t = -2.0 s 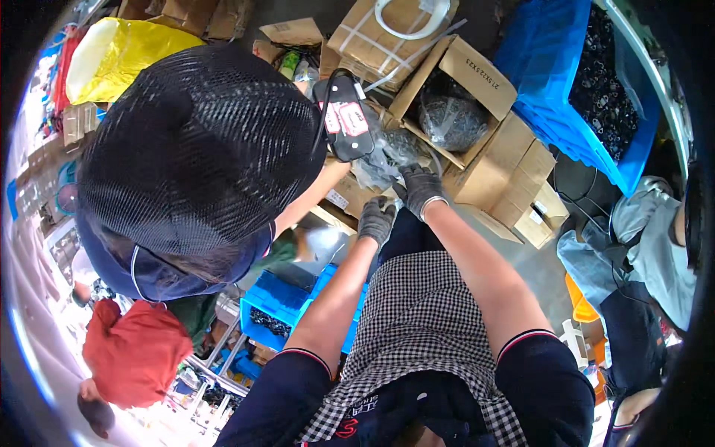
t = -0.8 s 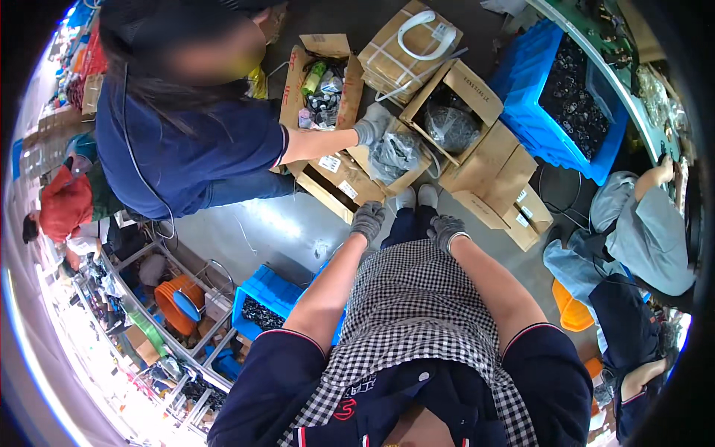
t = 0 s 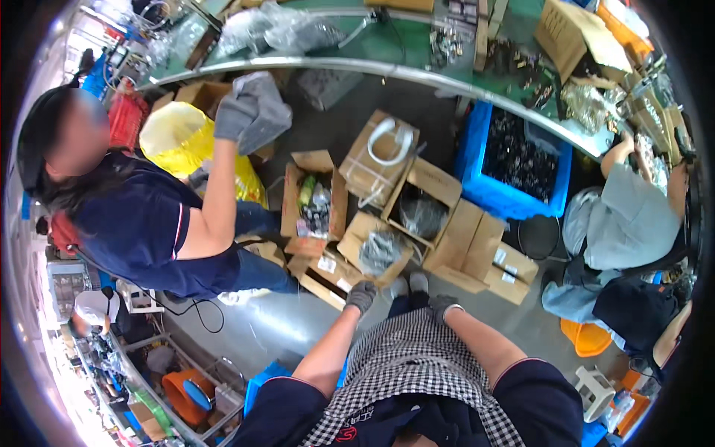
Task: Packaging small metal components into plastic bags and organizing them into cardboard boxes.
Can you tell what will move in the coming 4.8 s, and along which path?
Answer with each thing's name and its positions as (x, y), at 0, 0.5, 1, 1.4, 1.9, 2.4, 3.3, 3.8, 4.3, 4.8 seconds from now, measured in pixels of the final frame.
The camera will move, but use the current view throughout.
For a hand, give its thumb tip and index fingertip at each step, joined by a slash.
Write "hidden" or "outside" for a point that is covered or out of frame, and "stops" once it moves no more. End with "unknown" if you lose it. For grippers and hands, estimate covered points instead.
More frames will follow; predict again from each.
left hand: (374, 287)/(372, 287) (365, 272)/(361, 271) (358, 281)/(355, 282) (358, 280)/(355, 279) (357, 285)/(355, 284) (358, 296)/(358, 296) (360, 308)/(358, 307) (364, 310)/(362, 307) stops
right hand: (428, 309)/(433, 305) (432, 291)/(436, 285) (434, 291)/(438, 287) (432, 288)/(438, 282) (433, 289)/(438, 284) (436, 299)/(440, 293) (436, 305)/(440, 299) (440, 307)/(446, 303) stops

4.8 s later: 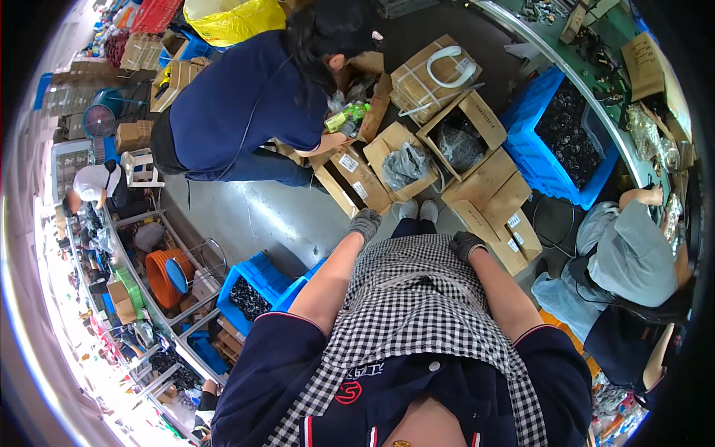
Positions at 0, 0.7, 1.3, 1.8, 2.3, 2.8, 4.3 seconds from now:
right hand: (451, 243)/(458, 242) (450, 242)/(456, 240) (450, 242)/(455, 240) (449, 240)/(455, 237) (453, 238)/(457, 235) (452, 235)/(456, 232) (440, 225)/(444, 222)

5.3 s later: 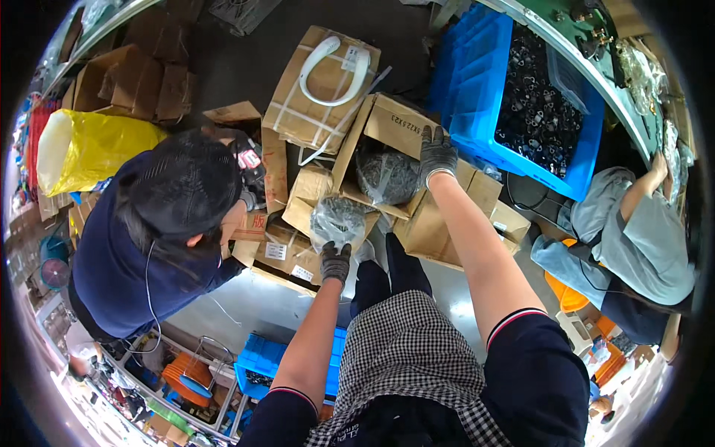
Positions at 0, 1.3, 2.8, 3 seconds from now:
left hand: (349, 247)/(336, 244) (371, 100)/(339, 79) (384, 104)/(369, 78) (371, 103)/(364, 77)
right hand: (427, 148)/(428, 128) (407, 150)/(403, 140) (403, 118)/(409, 115) (394, 97)/(401, 96)

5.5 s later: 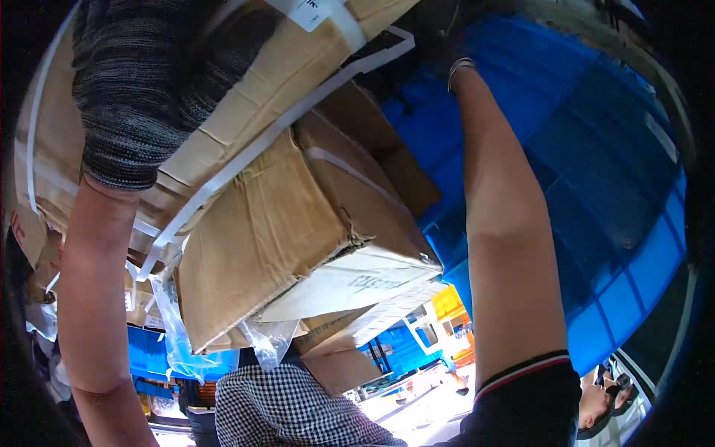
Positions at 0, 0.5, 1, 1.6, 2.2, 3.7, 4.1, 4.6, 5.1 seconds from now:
loose white packing strap: (268, 136) (268, 136) (268, 136) (268, 136) (360, 407) (196, 402) (198, 405) (242, 422) (252, 444)
bunch of black metal parts: hidden hidden hidden (407, 190) (294, 415) hidden hidden hidden hidden
right hand: (412, 27)/(420, 15) (371, 33)/(372, 14) outside (476, 99)/(490, 74) (292, 428)/(280, 416) (224, 235)/(238, 212) (222, 267)/(221, 251) (277, 354)/(271, 330) (218, 411)/(212, 409)

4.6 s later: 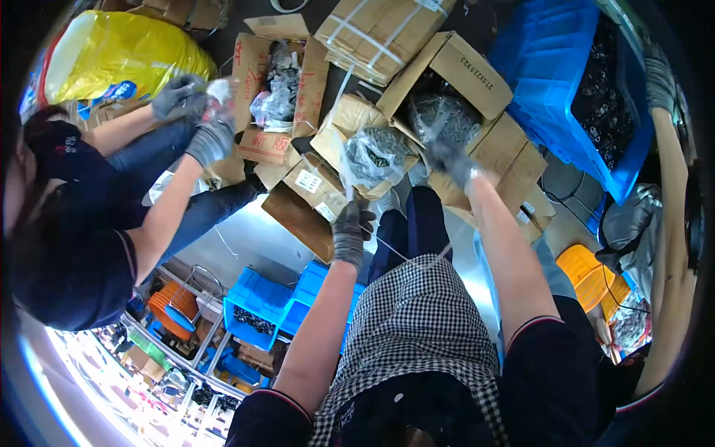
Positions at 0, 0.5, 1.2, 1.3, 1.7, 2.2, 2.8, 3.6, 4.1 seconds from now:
loose white packing strap: (380, 240) (383, 251) (454, 141) (455, 136) (444, 197) stops
left hand: (351, 201)/(364, 204) (389, 260)/(388, 259) (440, 264)/(439, 262) (443, 253)/(443, 253) (411, 263)/(407, 260) (395, 271)/(390, 268) unknown
right hand: (430, 146)/(427, 144) (376, 179)/(370, 185) (467, 143)/(468, 143) (476, 150)/(478, 145) (503, 160)/(500, 152) (471, 217)/(472, 213) (408, 271)/(410, 267) (403, 278)/(408, 274) (406, 275)/(411, 273)

